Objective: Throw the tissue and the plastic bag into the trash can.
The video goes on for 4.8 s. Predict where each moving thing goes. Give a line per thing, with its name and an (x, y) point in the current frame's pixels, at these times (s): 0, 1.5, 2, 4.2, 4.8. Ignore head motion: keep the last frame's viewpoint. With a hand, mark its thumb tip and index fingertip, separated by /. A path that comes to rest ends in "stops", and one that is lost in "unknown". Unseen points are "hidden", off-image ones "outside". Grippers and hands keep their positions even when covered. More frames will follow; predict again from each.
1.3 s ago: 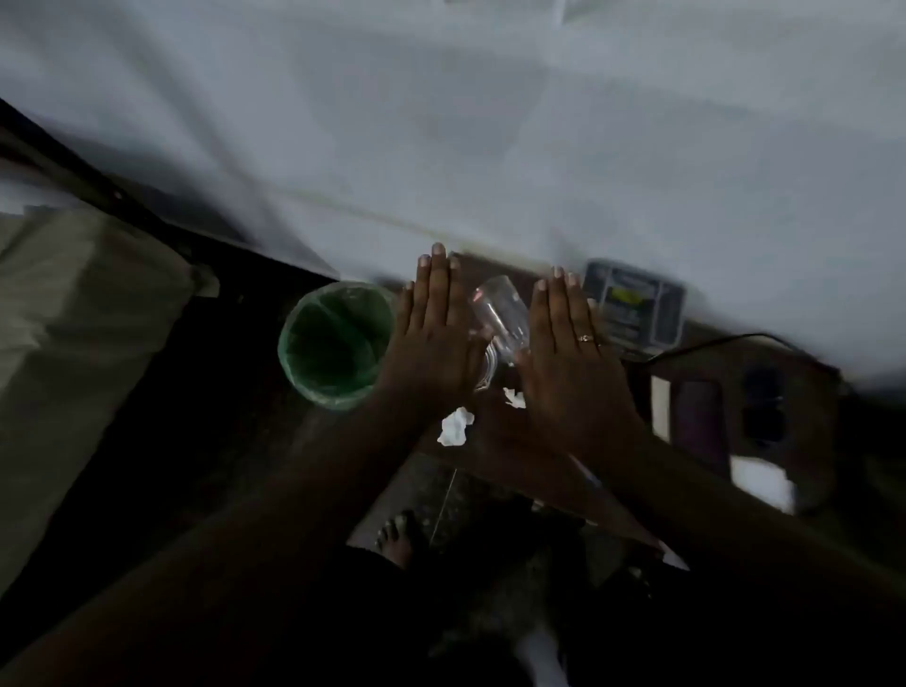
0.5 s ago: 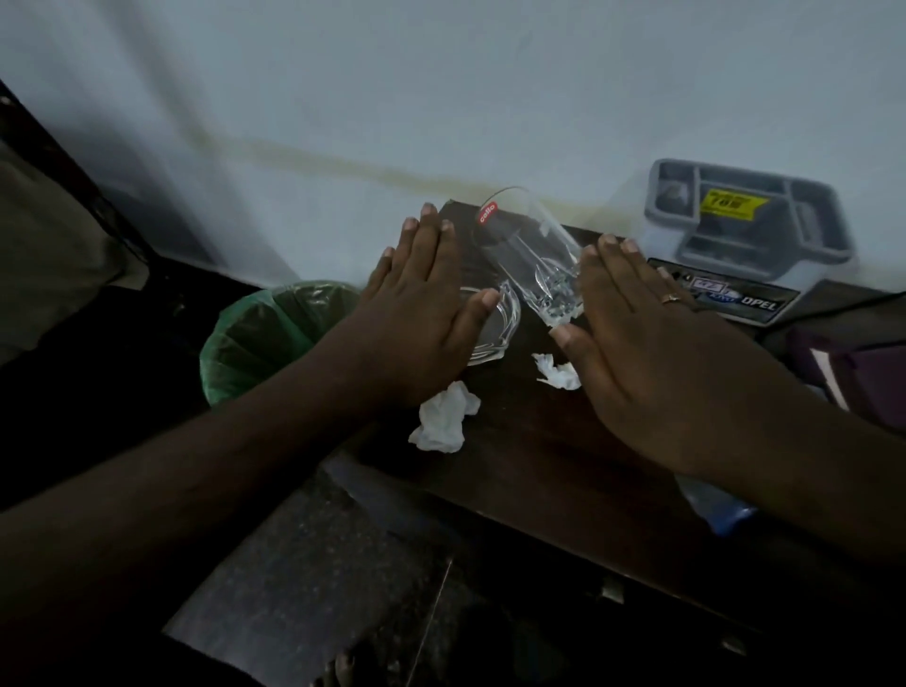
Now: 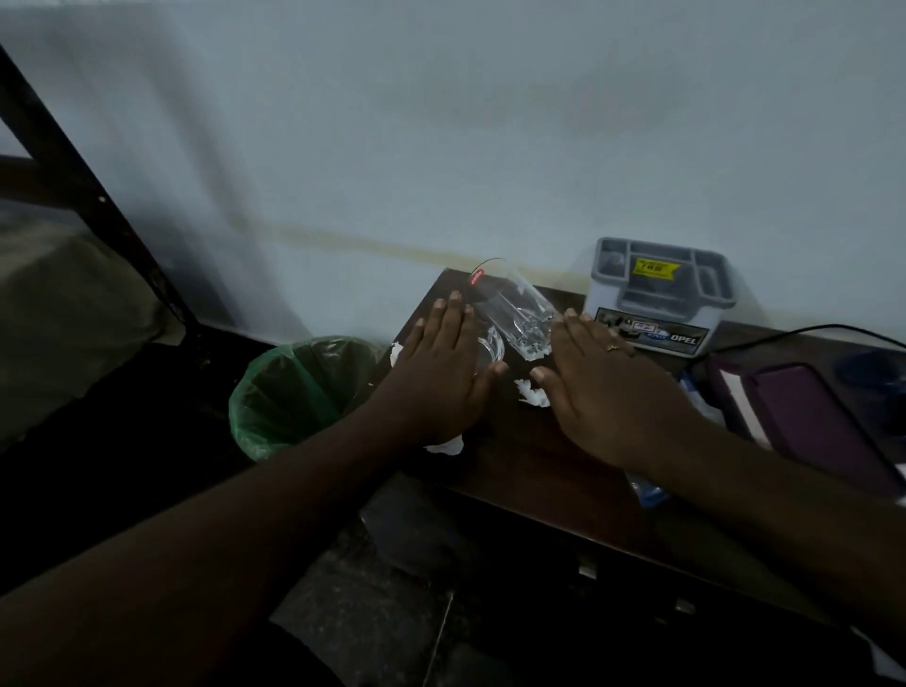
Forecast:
clear plastic bag with blue zip: (651, 486) (389, 293) (348, 301) (313, 412) hidden
large crumpled tissue: (446, 445) (446, 445) (447, 422) hidden hidden
left hand: (499, 360)/(467, 305) (384, 291)/(372, 286) (343, 292)/(326, 291) (271, 333)/(284, 348) (416, 255)/(448, 287)
right hand: (535, 367)/(552, 312) (536, 406)/(521, 404) (447, 420)/(434, 414) (309, 351)/(301, 355) (435, 271)/(449, 298)

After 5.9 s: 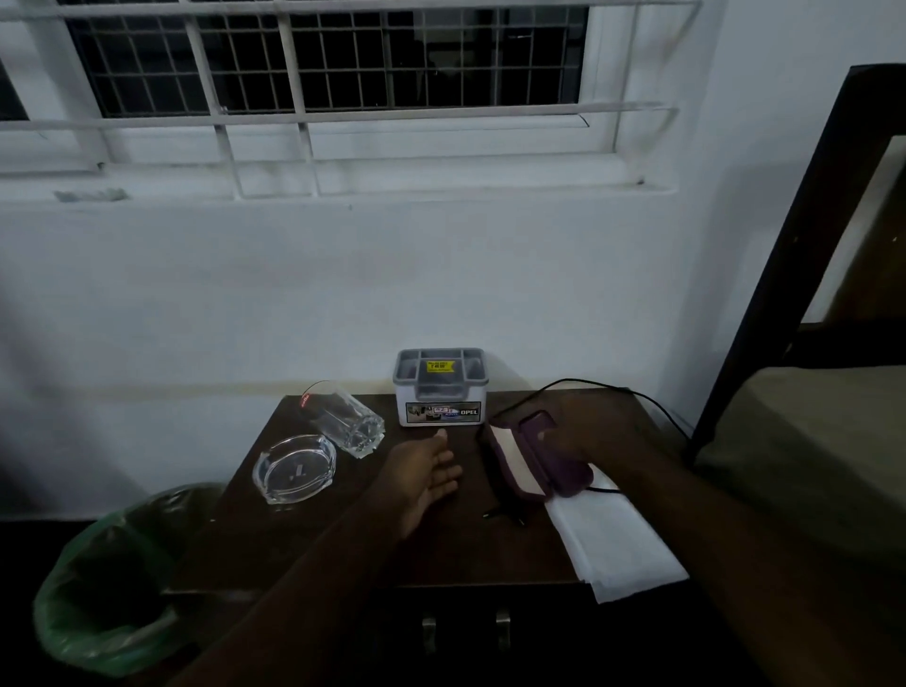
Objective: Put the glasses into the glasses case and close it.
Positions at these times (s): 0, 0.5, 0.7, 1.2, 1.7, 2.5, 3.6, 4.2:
purple glasses case: (538, 458) (507, 437) (476, 450) (445, 445) (443, 448) (433, 450) (443, 460) (447, 457)
dark blue glasses: (591, 420) (591, 420) (591, 420) (585, 414) (579, 409) (435, 459) (444, 468) hidden
left hand: (446, 435)/(446, 443) (432, 418)/(455, 429) (429, 417)/(459, 433) (405, 436)/(423, 438) (399, 438)/(417, 441) (393, 442)/(424, 445) (396, 433)/(422, 440) (427, 459)/(417, 451)
right hand: (544, 430)/(552, 414) (513, 398)/(502, 389) (473, 407)/(459, 395) (569, 397)/(581, 396) (585, 409)/(607, 417) (453, 453)/(448, 445) (484, 401)/(486, 431) (474, 455)/(476, 453)

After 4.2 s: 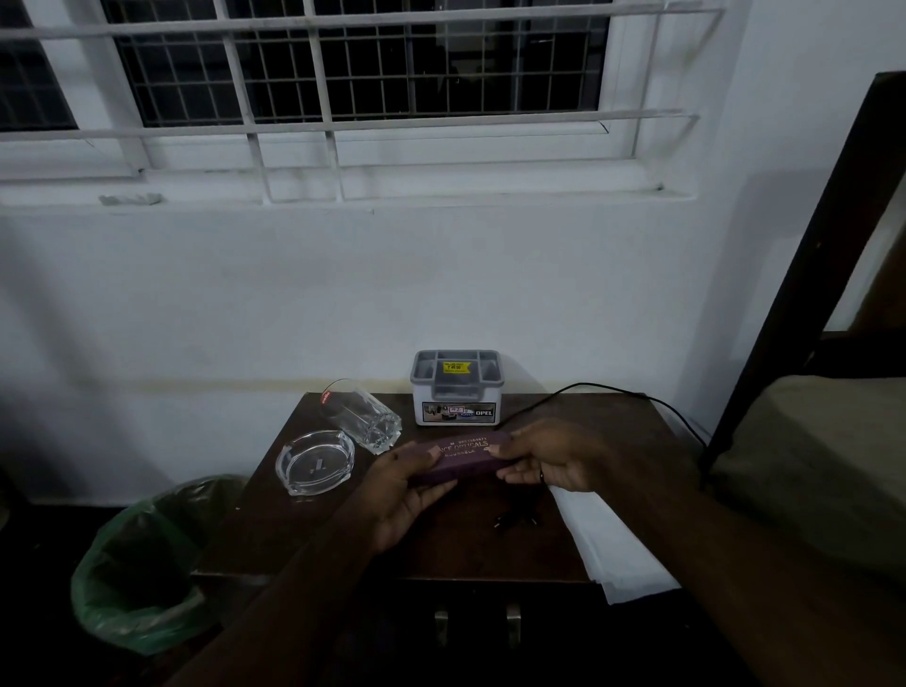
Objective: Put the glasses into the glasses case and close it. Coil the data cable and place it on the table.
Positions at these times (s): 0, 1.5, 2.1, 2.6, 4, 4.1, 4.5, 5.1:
purple glasses case: (462, 456) (624, 400) (633, 403) stops
black data cable: (623, 390) (623, 390) (623, 390) (632, 370) (572, 413) (536, 387) (476, 353) (428, 321)
left hand: (442, 457)/(433, 449) (469, 474)/(467, 463) (492, 462)/(493, 452) (537, 461)/(515, 478) (419, 366)/(436, 348) (445, 370)/(468, 358) (419, 320)/(424, 321) (416, 350)/(439, 376)
right hand: (488, 454)/(491, 453) (623, 428)/(617, 391) (641, 397)/(670, 376) (690, 418)/(692, 415) (553, 406)/(573, 359) (516, 378)/(527, 322) (466, 378)/(452, 370) (459, 331)/(449, 352)

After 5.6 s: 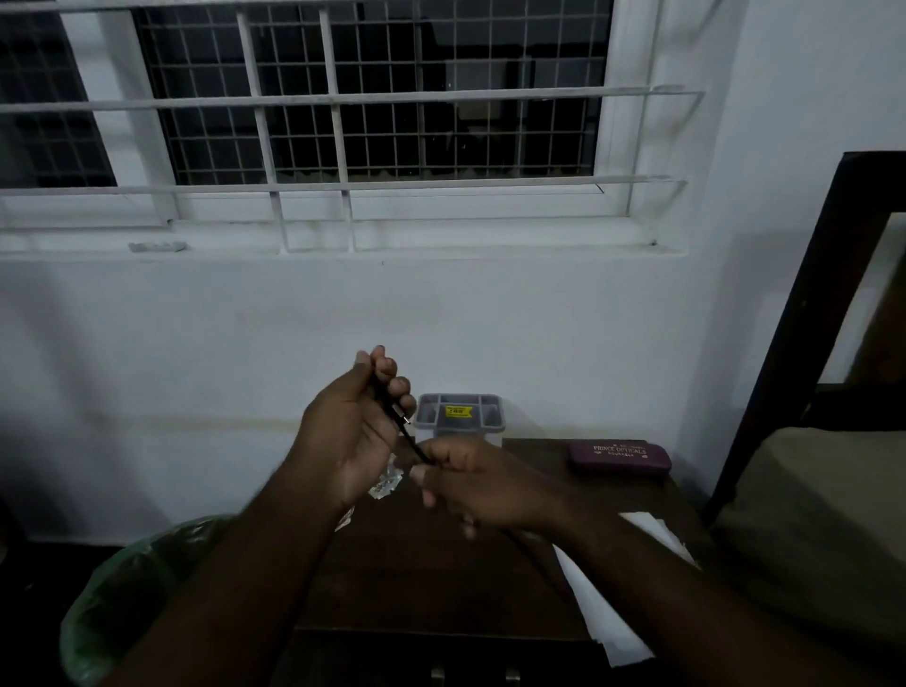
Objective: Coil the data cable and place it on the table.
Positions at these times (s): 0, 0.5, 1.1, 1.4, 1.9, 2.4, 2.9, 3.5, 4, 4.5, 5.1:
black data cable: (411, 436) (450, 421) (400, 439) (447, 446) (407, 460) (456, 474) (452, 473) (439, 457) stops
left hand: (371, 353)/(386, 355) (443, 402)/(453, 432) (388, 373)/(400, 388) (432, 400)/(439, 441) (406, 382)/(418, 411) (447, 419)/(440, 456) (441, 416)/(434, 450) (445, 416)/(448, 441) (452, 411)/(455, 444) (444, 404)/(440, 444) (435, 406)/(428, 442)
right hand: (413, 465)/(399, 474) (465, 393)/(465, 403) (414, 454)/(416, 481) (471, 394)/(467, 410) (417, 476)/(418, 491) (459, 424)/(442, 423) (450, 449)/(424, 435) (456, 448)/(450, 417) (456, 448)/(458, 421) (445, 458)/(450, 465) (462, 453)/(466, 474)

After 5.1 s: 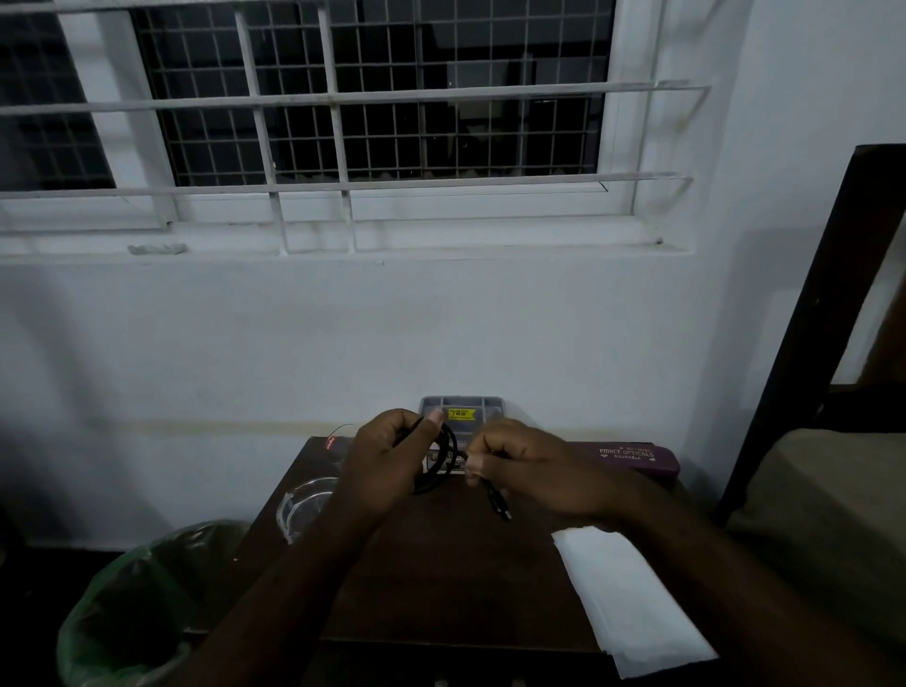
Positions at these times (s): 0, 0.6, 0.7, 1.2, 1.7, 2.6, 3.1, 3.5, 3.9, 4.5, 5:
black data cable: (442, 458) (464, 462) (460, 455) (460, 450) (444, 453) (496, 463) (556, 496) (542, 478) (538, 463) hidden hidden
grey plastic tissue box: (462, 419) (462, 419) (462, 419) (462, 419) (462, 419) (462, 419) (462, 419) (462, 419) (462, 419) (487, 397) (472, 440)
left hand: (437, 409)/(430, 446) (451, 410)/(465, 439) (442, 405)/(458, 434) (451, 401)/(462, 427) (428, 404)/(442, 435) (486, 476)/(467, 461) (553, 516)/(548, 495) (539, 513)/(540, 468) (546, 505)/(538, 456) (496, 461)/(483, 422) (460, 470)/(448, 429)
right hand: (465, 458)/(469, 479) (481, 434)/(458, 432) (482, 418)/(460, 430) (463, 440)/(453, 423) (443, 465)/(440, 465) (511, 465)/(522, 455) (577, 485)/(573, 492) (553, 488)/(552, 479) (556, 487)/(552, 481) (504, 451)/(493, 404) (494, 469)/(484, 423)

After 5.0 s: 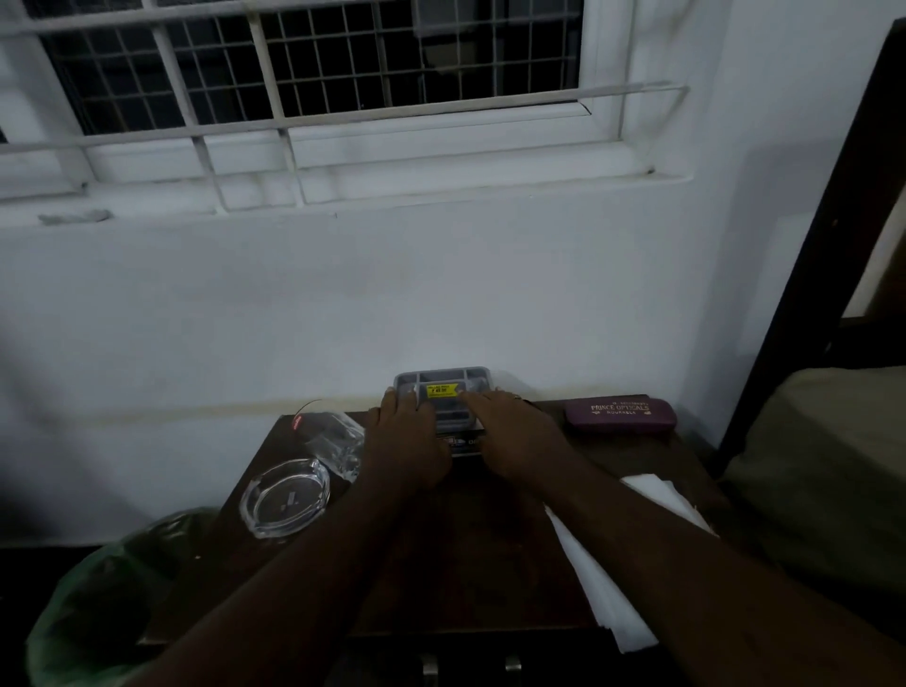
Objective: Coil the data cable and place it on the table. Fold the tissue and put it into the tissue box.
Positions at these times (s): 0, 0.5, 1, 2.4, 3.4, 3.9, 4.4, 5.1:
grey plastic tissue box: (443, 411) (454, 477) stops
stack of flat white tissues: (623, 567) (623, 567) (662, 555) (634, 518) (660, 540) (669, 558) stops
single white tissue sheet: hidden hidden hidden hidden (624, 503) (617, 507) (622, 503) (577, 422)
left hand: (440, 440)/(425, 397) (448, 510)/(428, 452) (671, 580)/(635, 544) (615, 538)/(603, 514) (600, 543)/(573, 476) (614, 541)/(591, 532) (602, 523)/(589, 505) (595, 413)/(532, 380)
right hand: (477, 436)/(464, 388) (498, 502)/(470, 436) (669, 513)/(643, 486) (626, 476)/(631, 467) (662, 502)/(643, 498) (641, 530)/(643, 527) (626, 504)/(621, 498) (578, 501)/(580, 405)

